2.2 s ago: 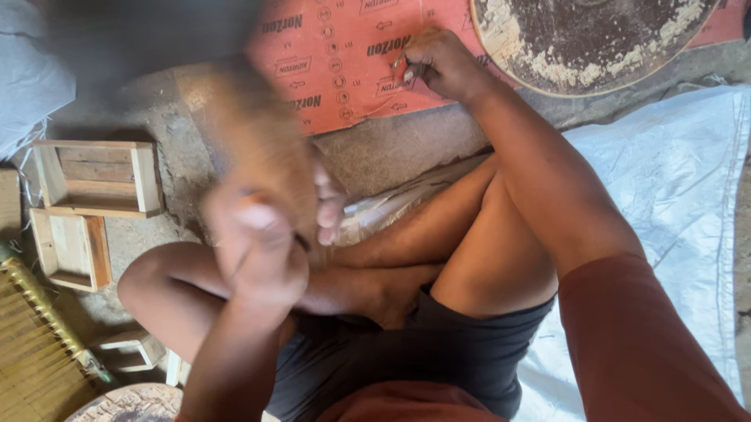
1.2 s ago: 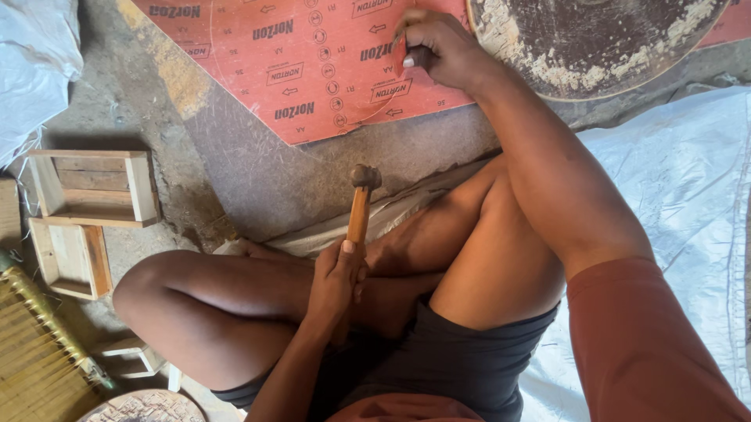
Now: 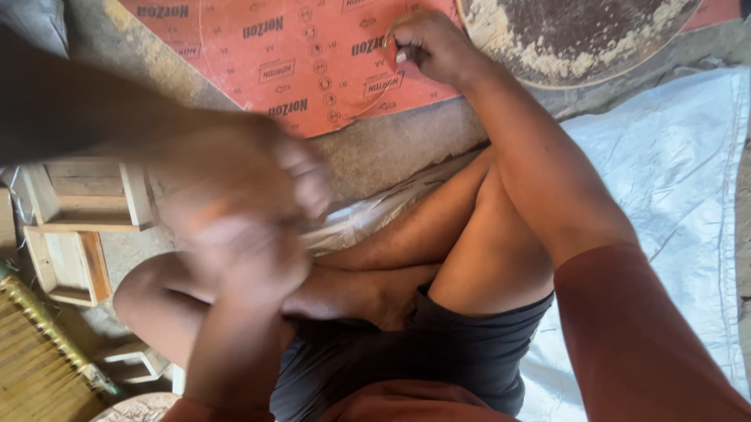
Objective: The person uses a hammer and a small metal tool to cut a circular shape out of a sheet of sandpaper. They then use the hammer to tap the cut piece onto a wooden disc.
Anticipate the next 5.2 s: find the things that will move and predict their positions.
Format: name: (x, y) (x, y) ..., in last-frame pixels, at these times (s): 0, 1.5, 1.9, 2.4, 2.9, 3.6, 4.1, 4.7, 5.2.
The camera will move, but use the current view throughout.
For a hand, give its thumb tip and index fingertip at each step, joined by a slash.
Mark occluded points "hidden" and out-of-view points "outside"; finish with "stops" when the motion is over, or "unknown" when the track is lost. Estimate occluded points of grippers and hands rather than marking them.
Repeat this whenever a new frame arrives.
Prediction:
wooden-handled hammer: (153, 135) (351, 200) (304, 173) (349, 158) (331, 219) (271, 316) outside outside (214, 145)
small orange metal blade: (391, 49) (386, 34) (387, 40) (430, 60) (438, 56) (416, 165) hidden hidden (583, 12)
left hand: (308, 141)/(334, 146) (343, 207)/(356, 228) (302, 201)/(329, 196) (343, 160)/(351, 185) (325, 223)/(341, 239) (270, 328)/(291, 324) outside outside (167, 180)/(204, 143)
right hand: (408, 60)/(399, 59) (411, 37)/(388, 41) (409, 42)/(392, 46) (398, 55)/(419, 50) (421, 6)/outside (417, 149)/(431, 118) (521, 95)/(534, 75) unknown

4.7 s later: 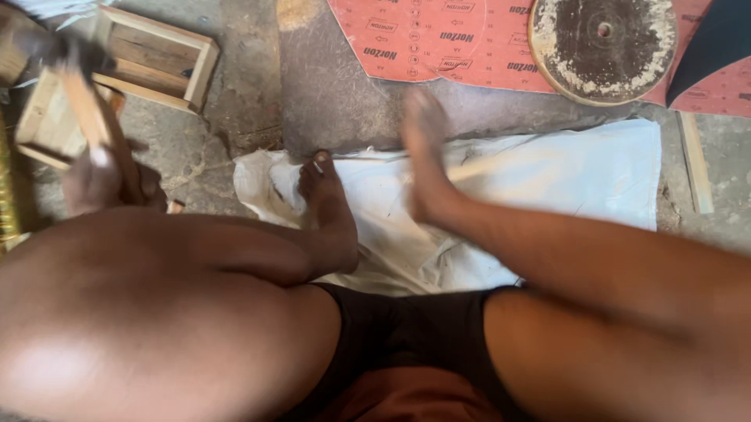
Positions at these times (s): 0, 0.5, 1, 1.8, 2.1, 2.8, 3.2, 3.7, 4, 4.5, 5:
wooden-handled hammer: (92, 111) outside (337, 66) (314, 105) (316, 99) (315, 99) (312, 98) (313, 98) (306, 105) (407, 105) (448, 67)
small orange metal blade: hidden outside outside outside outside outside outside (502, 2) stops
left hand: (135, 150)/(157, 153) outside (345, 87)/(345, 84) (342, 105)/(342, 102) (340, 105)/(340, 103) (338, 103)/(337, 99) (336, 104)/(333, 98) (334, 102)/(332, 97) (326, 110)/(324, 102) (409, 112)/(395, 120) (449, 56)/(443, 97)

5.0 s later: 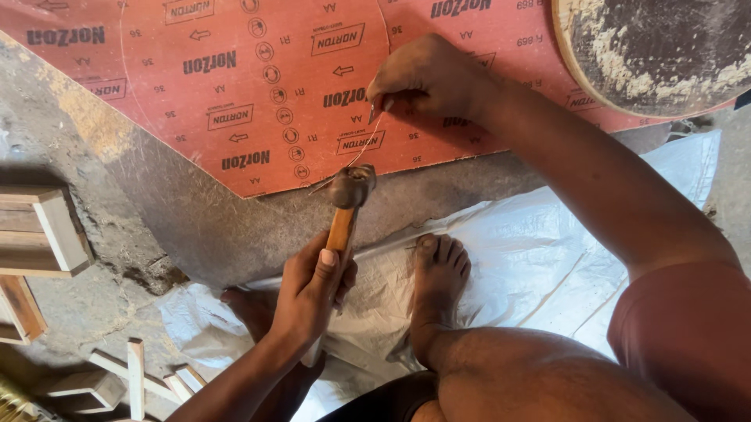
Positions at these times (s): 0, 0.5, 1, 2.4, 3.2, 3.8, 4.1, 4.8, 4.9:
wooden-handled hammer: (337, 240) (283, 344) (314, 215) (326, 195) (334, 198) (342, 197) stops
small orange metal blade: (374, 110) (376, 109) (375, 104) (375, 89) (380, 93) (366, 78) (394, 31) (382, 80) (381, 82)
left hand: (329, 247)/(348, 267) (313, 289)/(337, 259) (293, 233)/(330, 239) (315, 193)/(335, 212) (324, 208)/(355, 222) (338, 197)/(352, 213) (337, 202)/(352, 209) (336, 202)/(349, 211) (335, 201)/(347, 213)
right hand: (390, 111)/(375, 100) (390, 114)/(374, 101) (399, 101)/(381, 99) (398, 83)/(376, 83) (394, 92)/(378, 87) (392, 63)/(373, 68) (404, 31)/(388, 34) (405, 66)/(381, 72) (406, 67)/(381, 71)

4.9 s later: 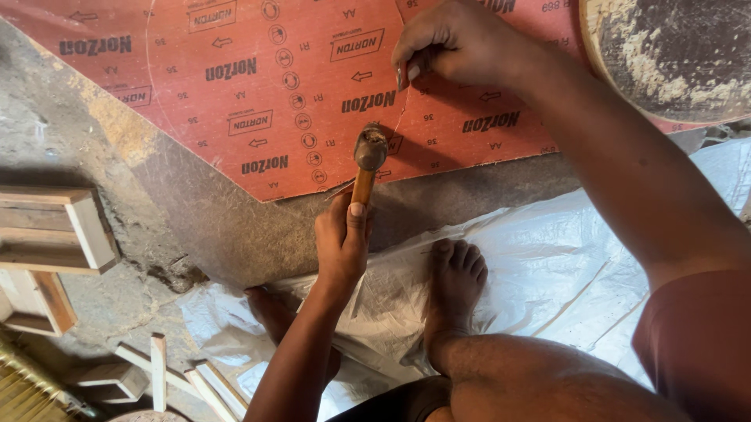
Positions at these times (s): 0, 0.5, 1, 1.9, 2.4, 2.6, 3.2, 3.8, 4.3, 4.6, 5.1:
wooden-handled hammer: (361, 193) (364, 212) (354, 166) (366, 165) (344, 186) (330, 147) (314, 293) (334, 262) (343, 256) stops
small orange metal blade: (400, 76) (401, 84) (408, 72) hidden hidden (401, 64) (493, 101) (489, 29) (511, 3) (516, 21) (505, 20)
left hand: (357, 198)/(368, 209) (354, 223)/(378, 230) (347, 164)/(370, 198) (353, 172)/(374, 192) (338, 174)/(368, 192) (323, 162)/(343, 186) (345, 300)/(343, 283) (352, 276)/(356, 265) (351, 278)/(364, 265) stops
right hand: (426, 60)/(400, 66) (420, 72)/(398, 72) (431, 77)/(404, 68) (424, 65)/(398, 59) (425, 61)/(400, 62) (411, 64)/(401, 61) (501, 119)/(484, 117) (481, 41)/(478, 49) (537, 1)/outside (487, 21)/(497, 30) (479, 20)/(488, 57)

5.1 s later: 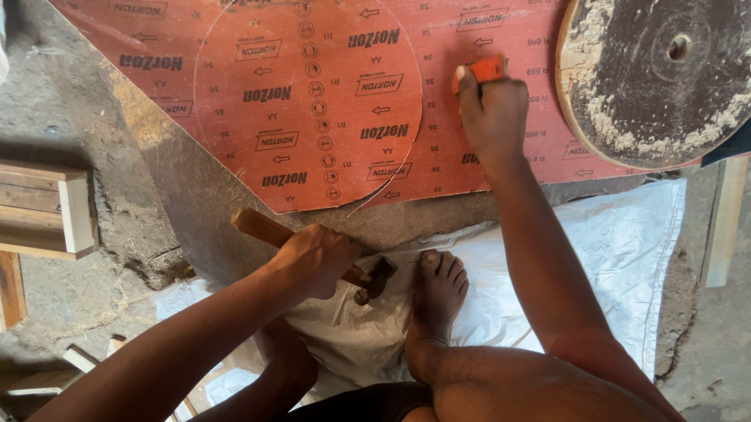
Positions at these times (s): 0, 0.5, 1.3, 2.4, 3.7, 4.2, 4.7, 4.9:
wooden-handled hammer: (317, 253) (314, 251) (315, 248) (415, 123) (272, 273) (275, 252) stops
small orange metal blade: (481, 71) (453, 77) (454, 75) (423, 79) (493, 69) outside outside outside
red sandpaper sheet: (417, 100) (417, 100) (417, 100) (417, 100) (417, 100) (397, 64) (395, 66) (391, 67)
left hand: (324, 272)/(334, 261) (326, 270)/(334, 261) (325, 270)/(332, 263) (387, 155)/(388, 156) (299, 293)/(325, 285) (277, 15)/outside outside outside
right hand: (462, 67)/(465, 97) (436, 70)/(434, 114) (434, 72)/(433, 114) (413, 93)/(422, 88) (483, 65)/(466, 88) outside outside outside

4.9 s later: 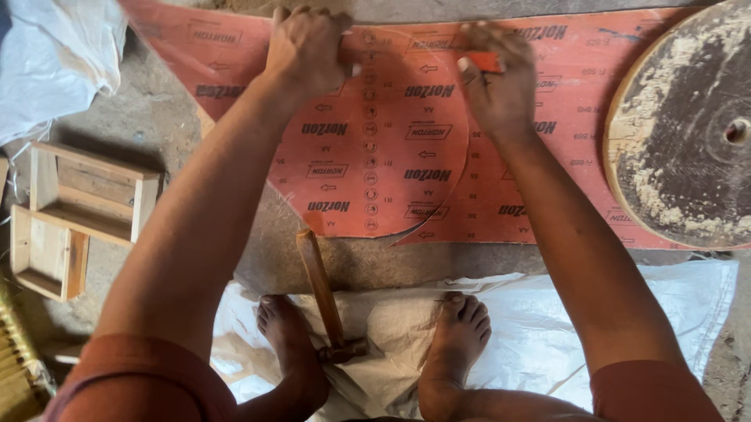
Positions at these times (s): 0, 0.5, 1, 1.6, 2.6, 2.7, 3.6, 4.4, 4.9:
wooden-handled hammer: (323, 299) (323, 299) (323, 299) (334, 320) (316, 251) (318, 250) (321, 237) (333, 205) (327, 201)
small orange metal blade: (481, 61) (478, 69) (493, 162) (631, 323) (474, 107) (470, 108) (431, 118) (437, 111) (441, 106)
red sandpaper sheet: (446, 135) (446, 141) (456, 212) (475, 190) (475, 190) (472, 189) (411, 195) (282, 152) (282, 152)
left hand: (357, 58)/(344, 29) (350, 61)/(341, 54) (339, 157)/(338, 128) (318, 318)/(328, 310) (319, 291)/(311, 282) (321, 288)/(311, 278) (320, 282)/(309, 269) (314, 208)/(314, 155) (318, 258)/(320, 207)
right hand: (461, 59)/(469, 32) (457, 67)/(459, 43) (471, 161)/(459, 152) (601, 320)/(588, 312) (456, 120)/(452, 117) (453, 118)/(448, 115) (423, 117)/(429, 119) (433, 138)/(433, 134) (432, 119)/(429, 120)

